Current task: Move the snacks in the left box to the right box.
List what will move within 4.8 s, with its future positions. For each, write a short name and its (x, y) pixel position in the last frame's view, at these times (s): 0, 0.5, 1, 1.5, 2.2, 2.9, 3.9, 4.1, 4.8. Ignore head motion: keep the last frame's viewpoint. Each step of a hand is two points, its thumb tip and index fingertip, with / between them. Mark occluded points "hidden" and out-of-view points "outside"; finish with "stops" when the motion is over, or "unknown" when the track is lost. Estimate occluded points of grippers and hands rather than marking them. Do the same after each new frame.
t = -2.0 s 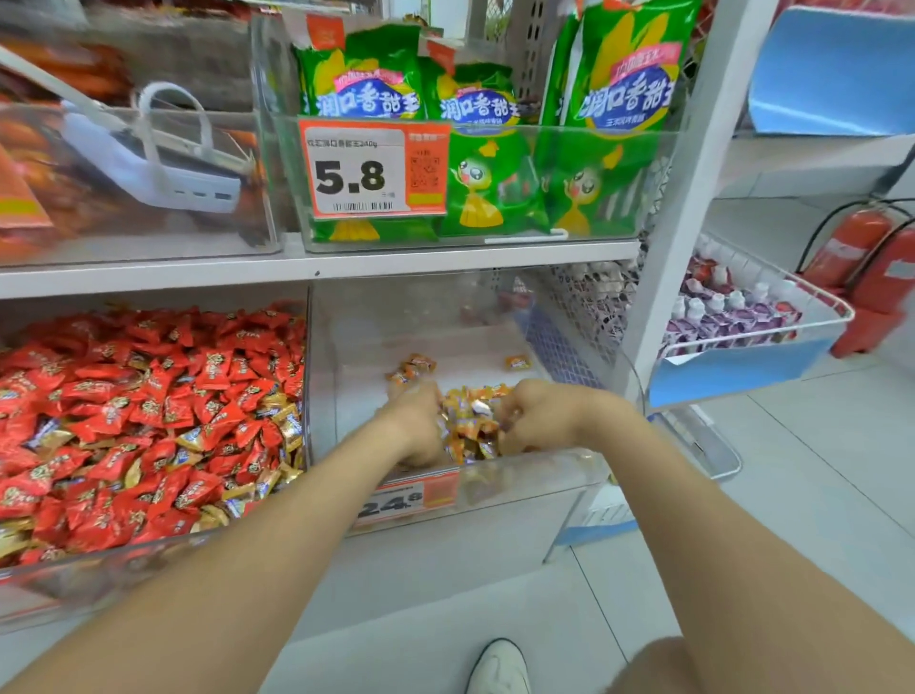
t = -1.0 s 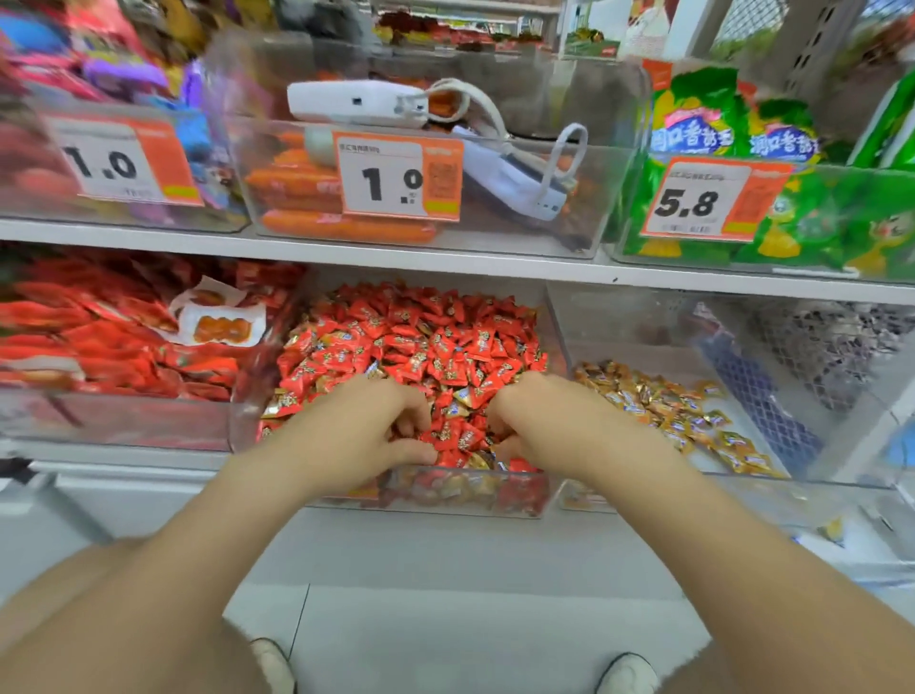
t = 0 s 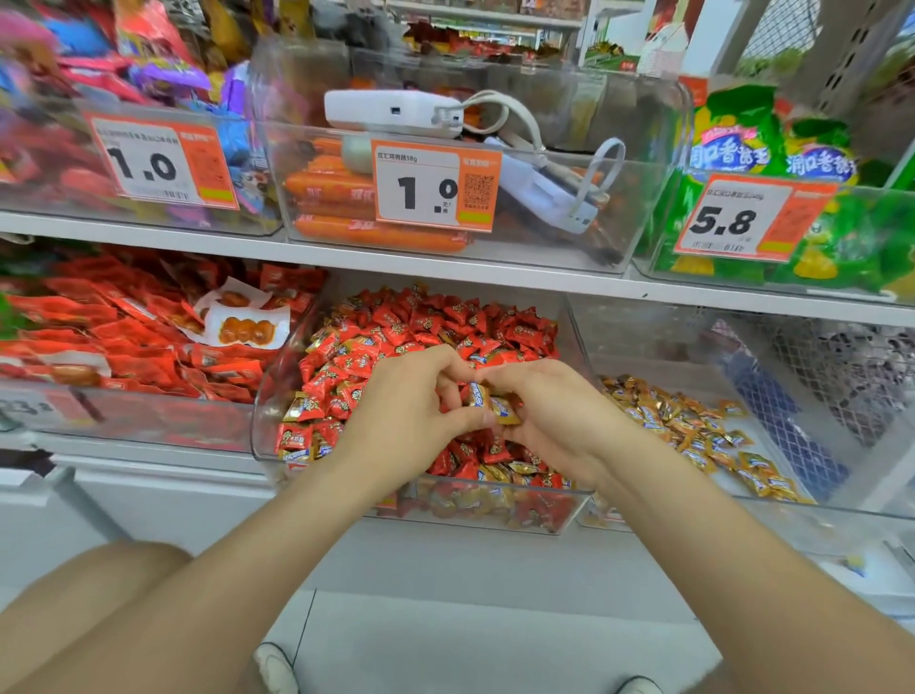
handful of gold-wrapped candies: (495, 405) (473, 382) hidden hidden (416, 352) (489, 326) (456, 349) (454, 361) (439, 376)
handful of gold-wrapped candies: hidden hidden hidden (358, 368) (363, 357) (401, 361) (356, 386) (362, 399) (366, 387)
left hand: (497, 419)/(476, 390) (388, 342)/(355, 318) (414, 359)/(411, 329) (379, 398)/(378, 348) (364, 338)/(381, 337) (410, 370)/(400, 373) (395, 392)/(373, 386) (390, 417)/(370, 401) (371, 392)/(359, 405)
right hand: (483, 383)/(460, 394) (465, 372)/(443, 360) (419, 340)/(411, 319) (425, 327)/(420, 322) (417, 359)/(414, 359) (486, 323)/(468, 322) (421, 338)/(466, 370) (422, 355)/(416, 343) (381, 429)/(399, 425)

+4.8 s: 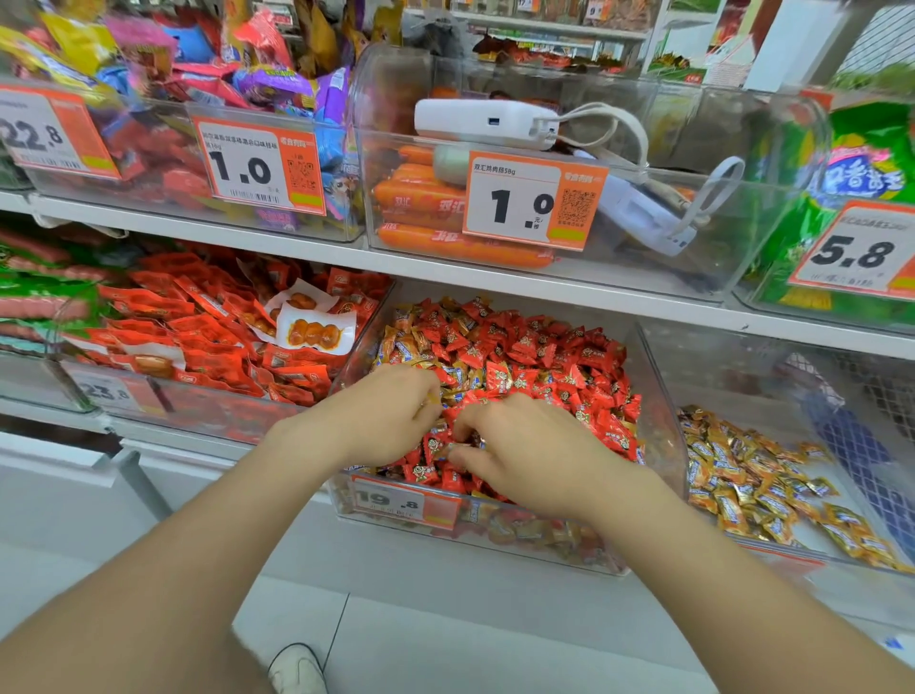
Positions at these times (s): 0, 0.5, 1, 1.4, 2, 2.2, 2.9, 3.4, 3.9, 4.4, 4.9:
handful of gold-wrapped candies: (509, 397) (497, 408) (543, 389) (516, 405) (527, 394) (545, 382) (619, 391) (808, 479) hidden hidden hidden
handful of gold-wrapped candies: (429, 401) (439, 402) hidden hidden hidden hidden (500, 398) (824, 460) hidden hidden hidden
left hand: (434, 406)/(421, 418) (448, 425)/(445, 406) (451, 442)/(429, 426) (421, 377)/(423, 385) (443, 415)/(445, 392) (439, 403)/(456, 372) (522, 398)/(491, 406) (832, 465)/(819, 458) (797, 480)/(750, 488) (464, 425)/(403, 354) (455, 447)/(429, 360)
right hand: (447, 447)/(462, 443) (473, 417)/(496, 422) (503, 397)/(543, 399) (491, 406)/(506, 408) (509, 396)/(548, 419) (530, 375)/(568, 412) (579, 370)/(564, 394) (803, 469)/(798, 448) (800, 448)/(766, 436) (504, 389)/(490, 374) (455, 419)/(448, 358)

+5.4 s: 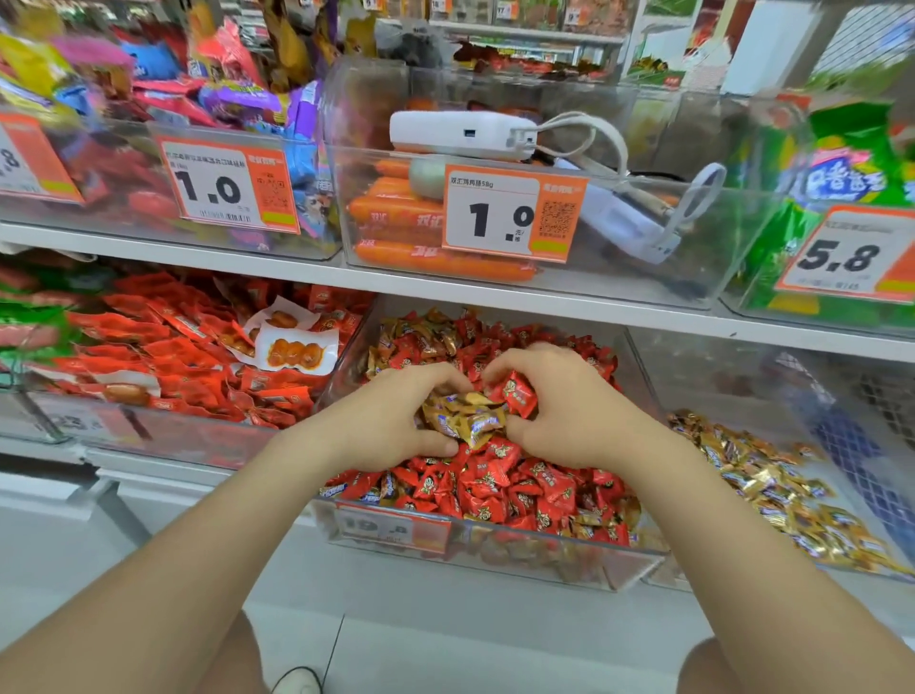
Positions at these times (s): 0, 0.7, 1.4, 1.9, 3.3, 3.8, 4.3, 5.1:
handful of gold-wrapped candies: (460, 418) (429, 421) (427, 400) (432, 422) (429, 390) (566, 435) (782, 476) hidden
handful of gold-wrapped candies: hidden (470, 427) (492, 422) (509, 418) (537, 378) (745, 439) hidden hidden
left hand: (458, 450)/(473, 389) (447, 446)/(442, 414) (437, 401)/(442, 403) (441, 432)/(450, 436) (446, 393)/(457, 393) (613, 444)/(614, 424) (816, 498)/(789, 464) (443, 445)/(476, 430)
right hand: (500, 423)/(480, 379) (440, 452)/(446, 411) (528, 361)/(504, 380) (504, 412)/(510, 437) (513, 382)/(526, 402) (745, 418)/(724, 436) (852, 475)/(822, 469) (581, 513)/(578, 493)

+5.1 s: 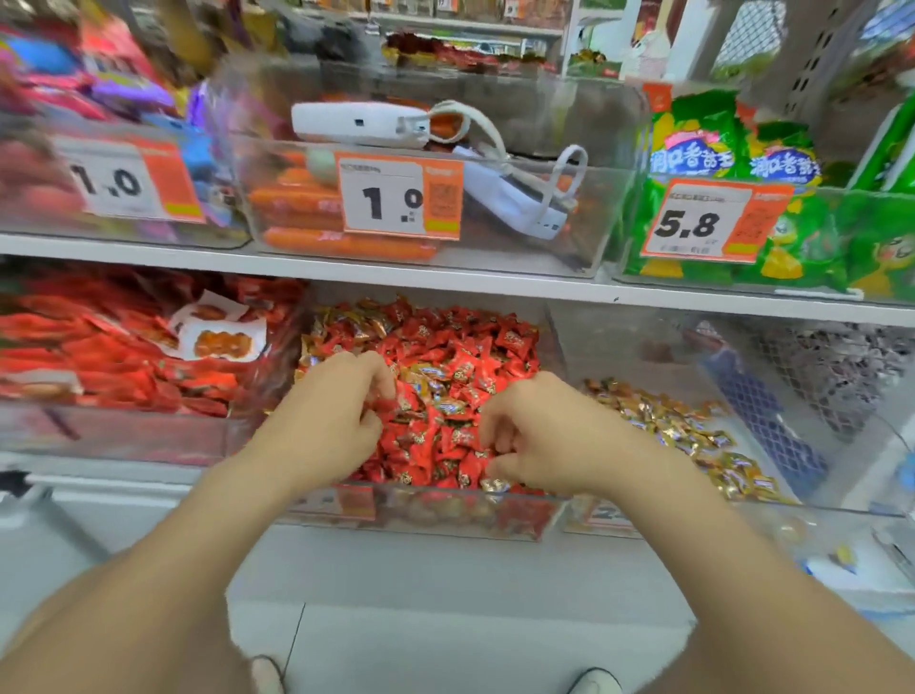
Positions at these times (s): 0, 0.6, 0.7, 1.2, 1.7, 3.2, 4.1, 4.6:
handful of gold-wrapped candies: (495, 484) (494, 441) (475, 427) (440, 399) hidden (436, 340) (563, 369) (715, 437)
handful of gold-wrapped candies: hidden hidden (341, 406) (357, 394) (361, 390) (344, 357) (409, 365) (657, 428)
left hand: (364, 418)/(393, 402) (353, 415)/(321, 426) (305, 416)/(317, 415) (362, 411)/(372, 383) (375, 425)/(387, 364) (358, 359)/(362, 357) (425, 361)/(422, 371) (683, 428)/(678, 426)
right hand: (492, 470)/(489, 452) (478, 465)/(492, 452) (460, 447)/(485, 437) (451, 411)/(421, 398) (435, 327)/(432, 352) (425, 340)/(425, 333) (544, 359)/(523, 361) (720, 415)/(699, 409)

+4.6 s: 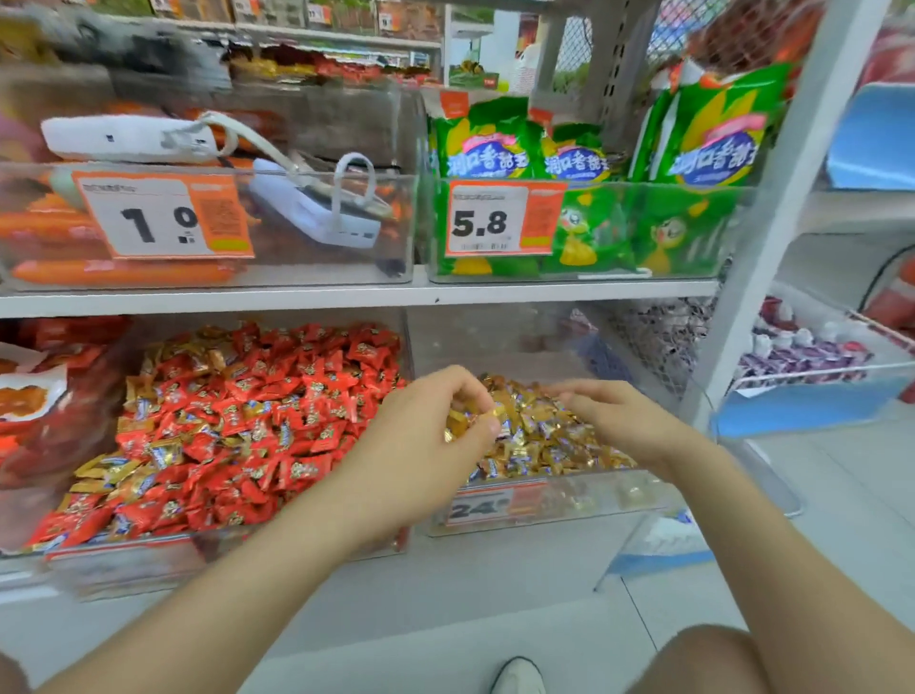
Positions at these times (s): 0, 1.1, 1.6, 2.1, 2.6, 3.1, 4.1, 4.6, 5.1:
handful of gold-wrapped candies: hidden hidden (148, 437) (161, 452) (157, 445) (158, 453) (189, 440) (151, 416) (121, 438)
handful of gold-wrapped candies: hidden hidden hidden hidden hidden (217, 424) (249, 413) (262, 383) (251, 407)
left hand: (495, 418)/(490, 416) (130, 466)/(86, 459) (165, 512)/(136, 479) (164, 489)/(177, 435) (115, 464)/(155, 424) (169, 462)/(149, 465) (205, 443)/(184, 440) (181, 405)/(152, 442) (183, 425)/(140, 465)
right hand: (561, 396)/(546, 393) (224, 492)/(224, 444) (189, 436)/(183, 420) (240, 421)/(211, 421) (238, 487)/(172, 433) (201, 439)/(194, 429) (233, 426)/(221, 419) (257, 387)/(253, 394) (218, 406)/(216, 435)

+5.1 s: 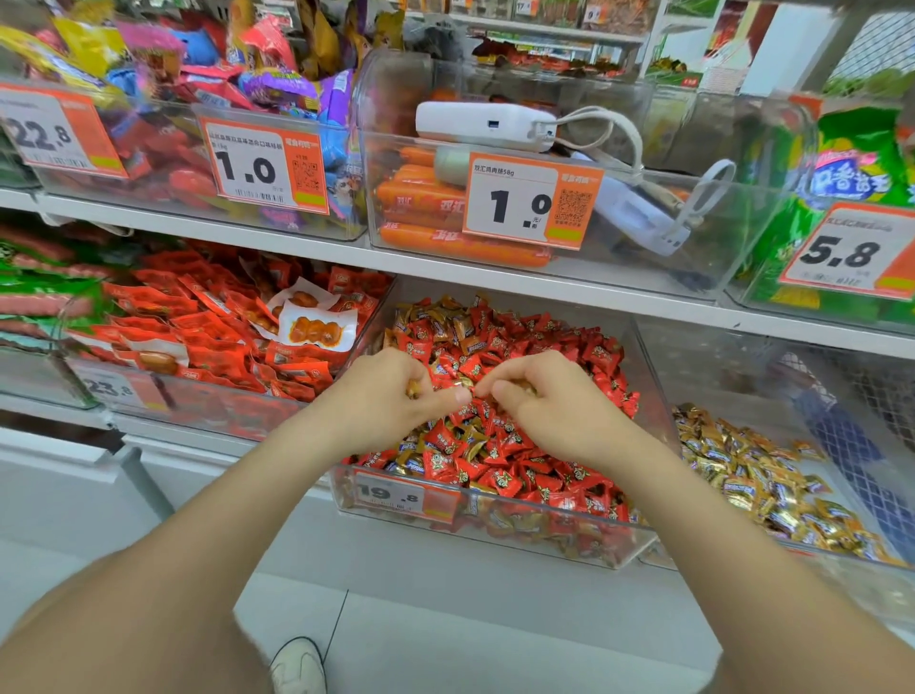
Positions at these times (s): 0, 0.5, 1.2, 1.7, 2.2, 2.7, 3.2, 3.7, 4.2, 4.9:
handful of gold-wrapped candies: (417, 388) (420, 432) (439, 440) (440, 381) (450, 400) (435, 392) (457, 415) (587, 426) (783, 447) hidden
handful of gold-wrapped candies: (520, 388) (481, 424) (502, 414) (550, 399) (556, 388) (519, 397) (546, 372) (728, 433) (833, 499) hidden
left hand: (469, 390)/(423, 415) (429, 459)/(426, 430) (443, 463)/(428, 451) (457, 388)/(470, 389) (478, 395)/(464, 399) (457, 403)/(454, 412) (464, 423)/(464, 415) (623, 423)/(617, 429) (821, 459)/(792, 448) (564, 391)/(557, 392)
right hand: (492, 379)/(485, 406) (455, 458)/(468, 406) (485, 430)/(486, 415) (510, 410)/(529, 417) (529, 398)/(536, 386) (496, 398)/(511, 395) (527, 370)/(541, 387) (713, 407)/(712, 418) (865, 487)/(829, 472) (661, 416)/(634, 414)

